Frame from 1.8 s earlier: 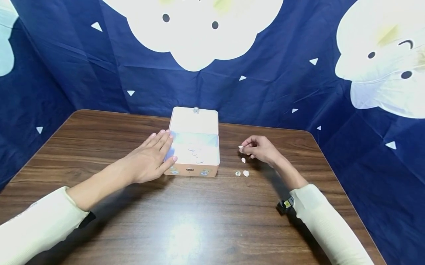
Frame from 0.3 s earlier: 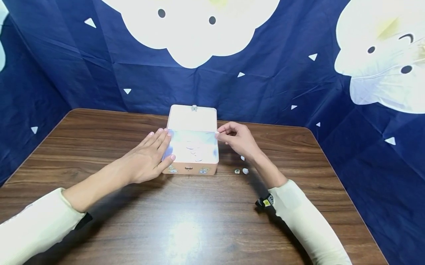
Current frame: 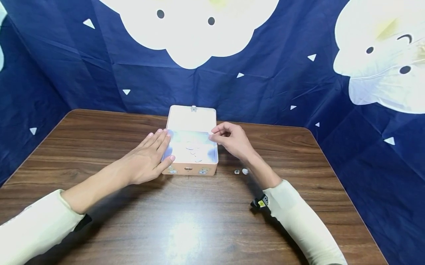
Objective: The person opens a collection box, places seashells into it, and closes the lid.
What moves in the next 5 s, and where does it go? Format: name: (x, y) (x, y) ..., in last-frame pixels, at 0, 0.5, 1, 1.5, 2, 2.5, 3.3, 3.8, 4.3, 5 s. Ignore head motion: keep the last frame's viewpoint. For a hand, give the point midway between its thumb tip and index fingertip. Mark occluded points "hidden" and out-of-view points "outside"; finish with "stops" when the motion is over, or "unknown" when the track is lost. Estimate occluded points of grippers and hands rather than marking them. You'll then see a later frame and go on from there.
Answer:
right hand: (206, 136) (201, 136) (198, 139) (199, 139) (214, 135) (237, 147) (238, 160) stops

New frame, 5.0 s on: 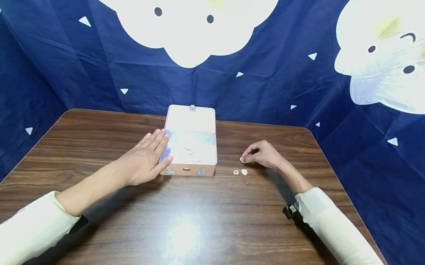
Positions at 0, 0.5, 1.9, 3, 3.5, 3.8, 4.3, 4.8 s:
small white oval seashell: (242, 159) (242, 156) (235, 144) (217, 142) (212, 141) (207, 141) (198, 142) (193, 143)
right hand: (237, 161) (237, 158) (230, 144) (211, 142) (205, 140) (201, 140) (192, 142) (187, 143)

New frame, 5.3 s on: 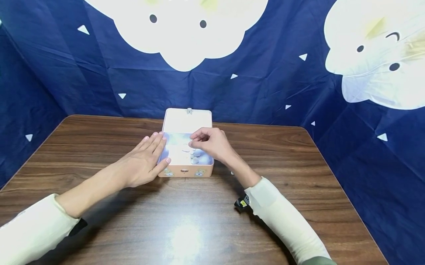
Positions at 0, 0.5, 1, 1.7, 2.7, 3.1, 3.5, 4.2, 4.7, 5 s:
right hand: (185, 142) (183, 142) (192, 137) (206, 140) (220, 145) (226, 147) (232, 149) (237, 155) (238, 162) (238, 168)

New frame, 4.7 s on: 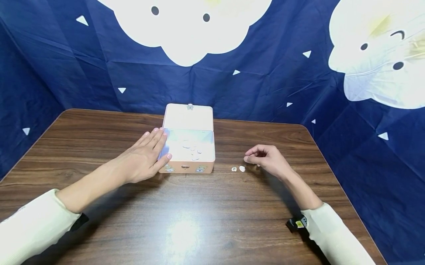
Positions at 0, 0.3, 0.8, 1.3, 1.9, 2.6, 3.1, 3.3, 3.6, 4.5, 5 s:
round white seashell: (242, 169) (242, 169) (242, 168) (242, 168) (242, 168) (243, 162) (241, 157) (240, 154) (238, 152) (231, 147) (224, 145)
right hand: (240, 159) (240, 165) (238, 171) (238, 172) (238, 172) (238, 166) (236, 160) (235, 157) (233, 155) (226, 149) (218, 146)

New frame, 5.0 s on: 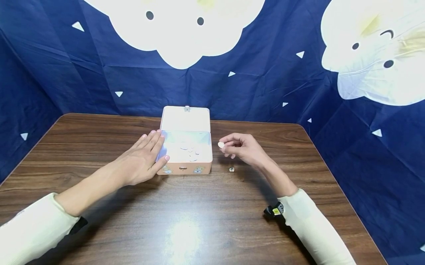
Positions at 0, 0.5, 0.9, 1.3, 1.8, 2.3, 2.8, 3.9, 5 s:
round white seashell: (221, 145) (216, 143) (211, 141) (206, 141) (199, 148) stops
right hand: (215, 146) (209, 144) (206, 143) (200, 144) (195, 144) (206, 147) (220, 152) (227, 171) (227, 173)

